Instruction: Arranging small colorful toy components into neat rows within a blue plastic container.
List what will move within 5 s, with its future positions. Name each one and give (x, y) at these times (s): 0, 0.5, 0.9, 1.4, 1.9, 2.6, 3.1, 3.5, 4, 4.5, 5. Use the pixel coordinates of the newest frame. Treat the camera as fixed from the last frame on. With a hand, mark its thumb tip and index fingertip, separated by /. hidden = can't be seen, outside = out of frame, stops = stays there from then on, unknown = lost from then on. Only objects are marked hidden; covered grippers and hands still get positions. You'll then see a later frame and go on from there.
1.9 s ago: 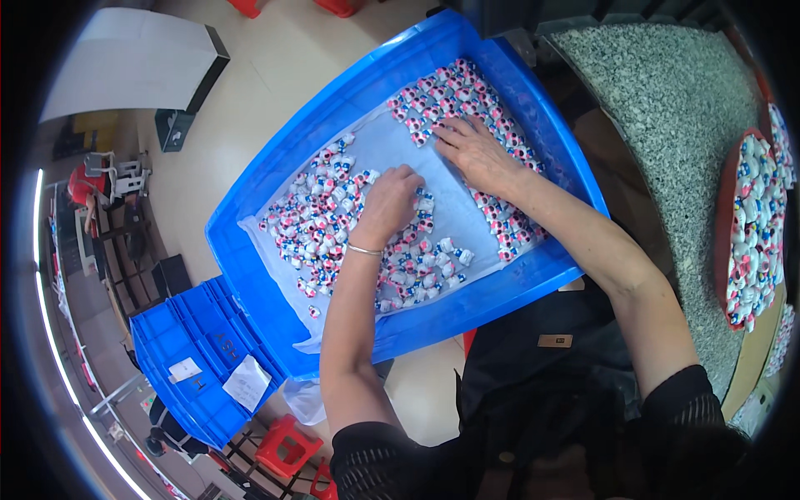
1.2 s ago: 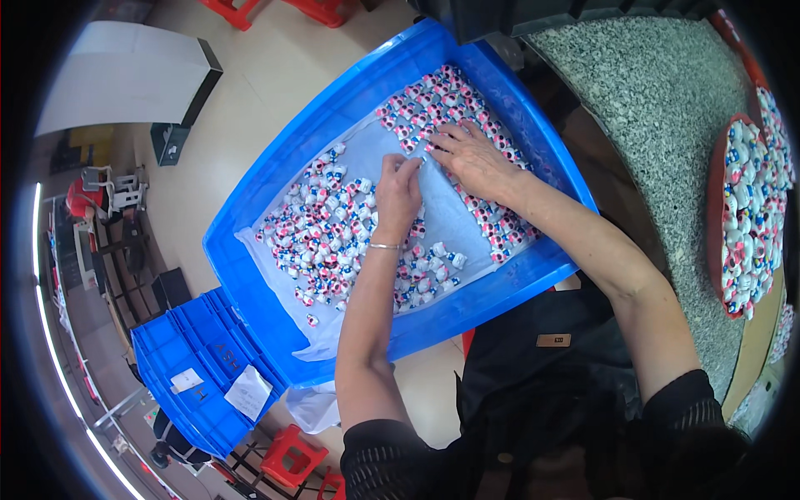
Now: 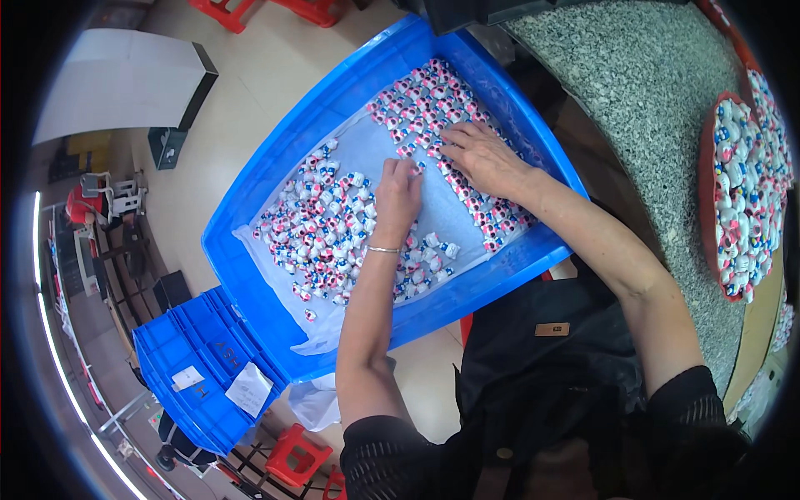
small white, pink and blue toy figure: hidden (393, 200) (393, 191) (426, 176) (427, 173) (427, 173) (427, 173) (427, 173) (427, 173) hidden hidden
small white, pink and blue toy figure: hidden hidden hidden hidden hidden hidden hidden hidden (399, 185) (435, 182) (434, 181)
left hand: (417, 178)/(414, 165) (406, 219)/(403, 210) (392, 216)/(397, 203) (427, 184)/(418, 170) (410, 159)/(383, 151) (391, 191)/(397, 180) (397, 194)/(398, 193) (381, 188)/(386, 178) (404, 195)/(399, 179) (441, 193)/(435, 174) (419, 219)/(418, 202)
right hand: (457, 165)/(446, 151) (458, 162)/(445, 148) (464, 167)/(448, 153) (464, 166)/(449, 152) (462, 169)/(447, 152) (462, 166)/(447, 151) (474, 167)/(464, 152) (478, 171)/(468, 155) (477, 174)/(468, 159) stops

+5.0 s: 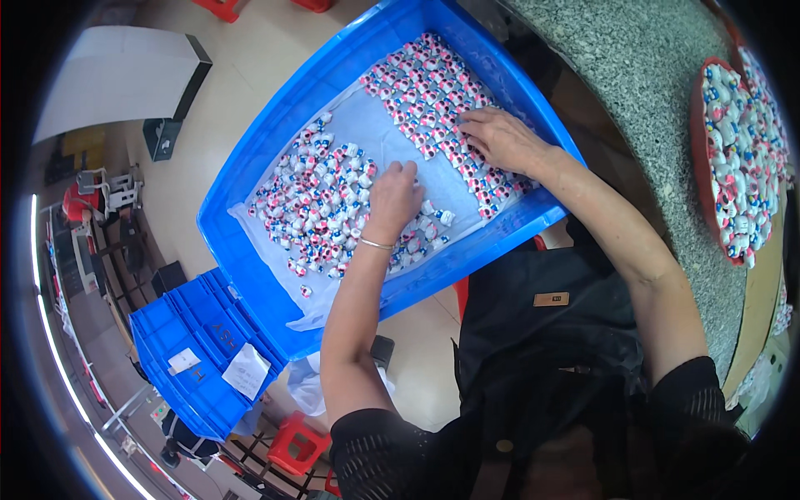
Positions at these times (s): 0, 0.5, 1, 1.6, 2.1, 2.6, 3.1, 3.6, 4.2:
small white, pink and blue toy figure: (416, 182) (437, 158) (438, 162) (438, 162) (438, 162) hidden hidden hidden hidden
small white, pink and blue toy figure: (445, 217) (445, 217) (445, 217) (445, 217) (451, 201) (458, 181) (460, 195) stops
small white, pink and blue toy figure: hidden hidden hidden hidden (374, 167) (374, 167) (419, 186) (463, 206) (486, 210)
left hand: (414, 190)/(412, 173) (438, 173)/(438, 154) (424, 211)/(431, 199) (447, 186)/(447, 173) (442, 223)/(452, 212) (454, 203)/(462, 191) (377, 171)/(373, 162) (460, 215)/(467, 203) (401, 212)/(416, 206)

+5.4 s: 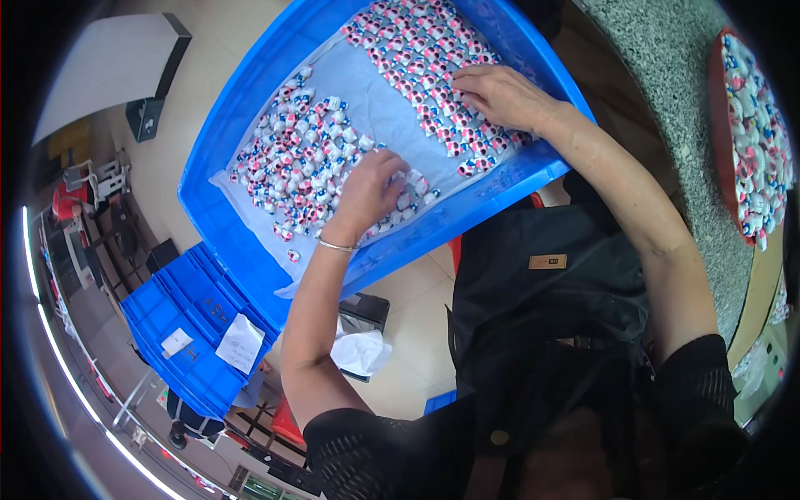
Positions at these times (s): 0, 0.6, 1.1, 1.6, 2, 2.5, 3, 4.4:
small white, pink and blue toy figure: (399, 177) (395, 147) (355, 150) (340, 47) stops
left hand: (400, 180)/(407, 168) (408, 161)/(398, 141) (367, 154)/(352, 133) (347, 50)/(338, 42) (339, 57)/(334, 46) (314, 83)/(313, 70) (314, 83)/(314, 75) (352, 45)/(335, 49)
right hand: (465, 98)/(455, 85) (469, 98)/(456, 86) (488, 134)/(485, 120) (457, 114)/(438, 94) (361, 59)/(342, 51) (386, 66)/(363, 57) (389, 67)/(370, 56) (398, 69)/(370, 57)

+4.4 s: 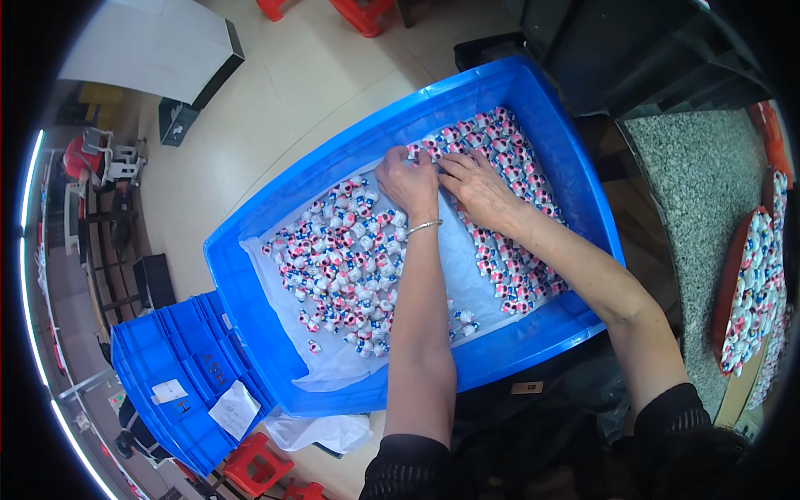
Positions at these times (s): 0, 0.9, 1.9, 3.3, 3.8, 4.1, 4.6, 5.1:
small white, pink and blue toy figure: hidden (589, 381) (627, 429) (612, 419) (557, 388) (459, 261) (410, 157) (420, 165)
left hand: (422, 153)/(405, 152) (582, 385)/(593, 356) (619, 422)/(635, 408) (598, 413)/(614, 392) (547, 391)/(559, 370) (464, 265)/(459, 245) (413, 159)/(402, 149) (397, 217)/(388, 207)
right hand: (463, 196)/(441, 176) (596, 377)/(590, 350) (633, 417)/(629, 402) (616, 407)/(610, 398) (560, 369)/(552, 361) (508, 274)/(500, 262) (457, 211)/(445, 200) (446, 197)/(431, 181)

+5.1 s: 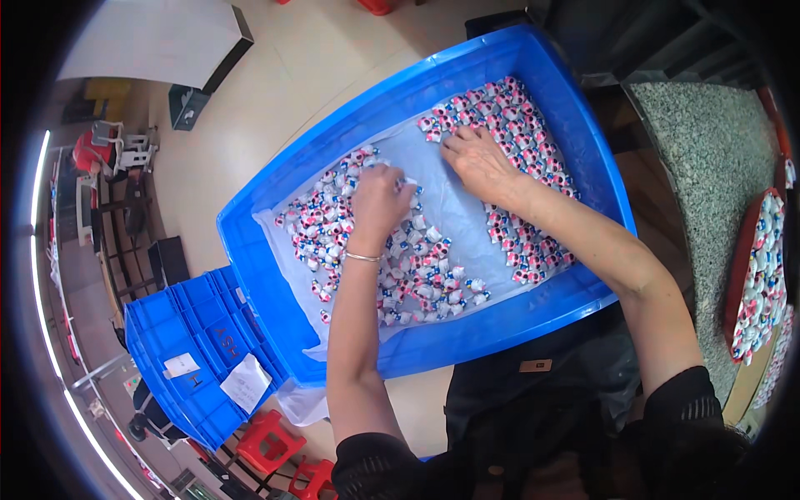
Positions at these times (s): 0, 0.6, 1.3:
small white, pink and blue toy figure: (408, 184) (426, 155) (440, 145)
left hand: (408, 185)/(399, 176) (431, 164)/(428, 148) (395, 179)/(394, 173)
right hand: (458, 165)/(442, 150) (476, 173)/(461, 156) (476, 175)/(457, 153)

